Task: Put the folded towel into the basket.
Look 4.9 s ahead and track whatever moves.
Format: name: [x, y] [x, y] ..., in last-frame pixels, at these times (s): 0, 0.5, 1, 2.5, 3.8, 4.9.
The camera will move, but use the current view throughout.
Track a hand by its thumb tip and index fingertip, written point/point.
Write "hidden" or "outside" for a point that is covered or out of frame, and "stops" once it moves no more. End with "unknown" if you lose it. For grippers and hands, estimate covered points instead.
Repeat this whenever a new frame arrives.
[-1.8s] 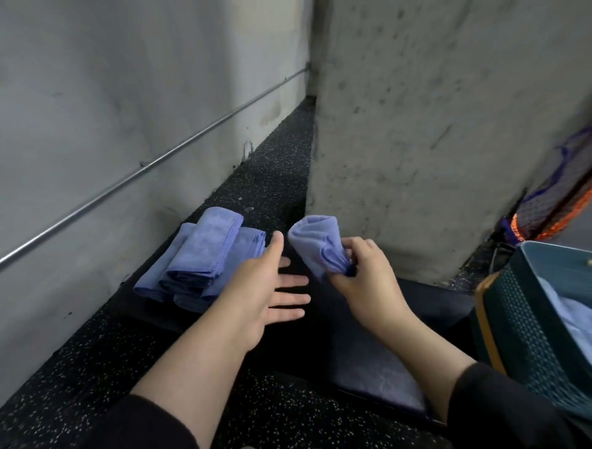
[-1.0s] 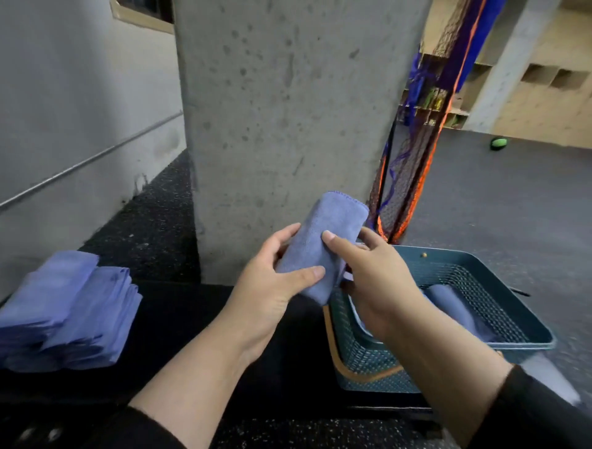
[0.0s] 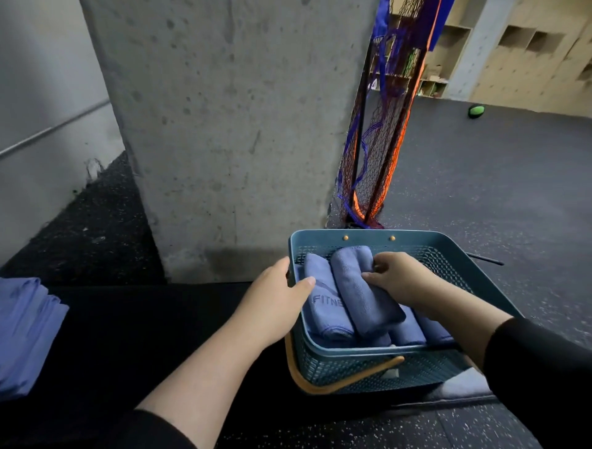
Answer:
folded blue towel: [364, 290] [363, 297] [372, 316] stops
folded blue towel: outside outside outside outside [257, 227] [354, 232]
folded blue towel: [17, 317] [17, 317] [17, 317] [3, 317] [315, 233] [415, 289]
left hand: [310, 273]/[303, 258] [311, 273]/[305, 262] [238, 250]/[238, 238] outside [262, 236]/[261, 231] [369, 228]/[357, 223]
right hand: [360, 276]/[373, 277] [357, 316]/[348, 263] [280, 245]/[275, 238] outside [320, 221]/[325, 188] [417, 225]/[415, 230]

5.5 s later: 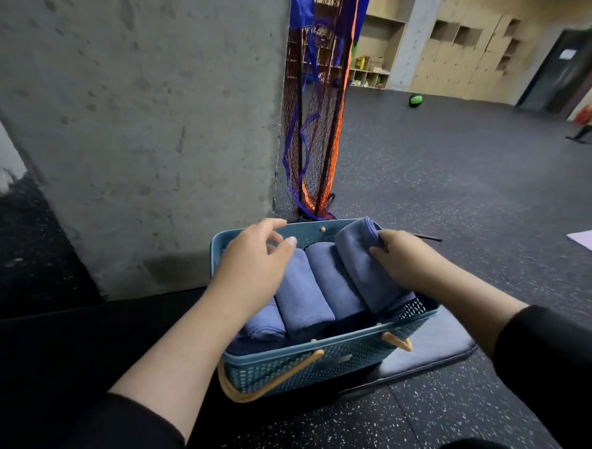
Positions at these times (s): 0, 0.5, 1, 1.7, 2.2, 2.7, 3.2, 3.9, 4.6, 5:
folded blue towel: [370, 265] [370, 269] hidden hidden hidden hidden [382, 272] stops
folded blue towel: outside outside outside outside outside [212, 237] [272, 263] [255, 296] hidden hidden
folded blue towel: outside outside outside outside outside [291, 229] [309, 261] [297, 273] hidden hidden
left hand: [292, 237]/[288, 220] [274, 248]/[272, 232] outside outside outside [210, 248]/[189, 224] [273, 249]/[241, 221] [256, 258]/[258, 234] outside outside
right hand: [371, 249]/[378, 254] [355, 275]/[363, 267] outside outside outside [294, 219]/[302, 199] [300, 254]/[303, 243] [301, 258]/[293, 252] outside outside

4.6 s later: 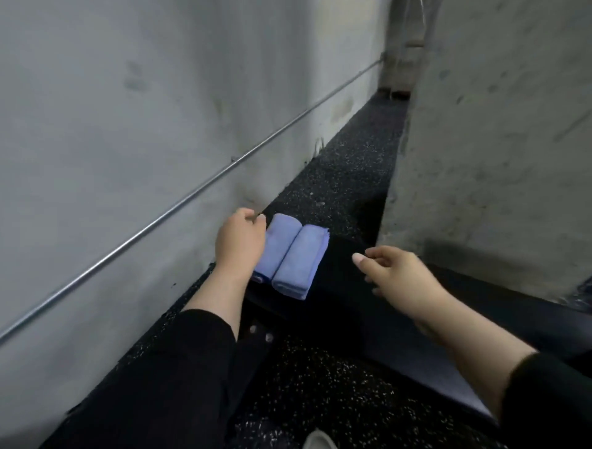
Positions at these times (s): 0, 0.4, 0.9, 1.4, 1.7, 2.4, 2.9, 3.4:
folded blue towel: [277, 245] [277, 249] [323, 240] outside outside outside outside outside
folded blue towel: [302, 260] [301, 264] [358, 252] outside outside outside outside outside
left hand: [261, 215]/[254, 214] [274, 247]/[255, 246] [336, 240]/[331, 237] outside unknown
right hand: [347, 257]/[360, 256] [292, 250]/[306, 260] [355, 241]/[359, 244] outside unknown

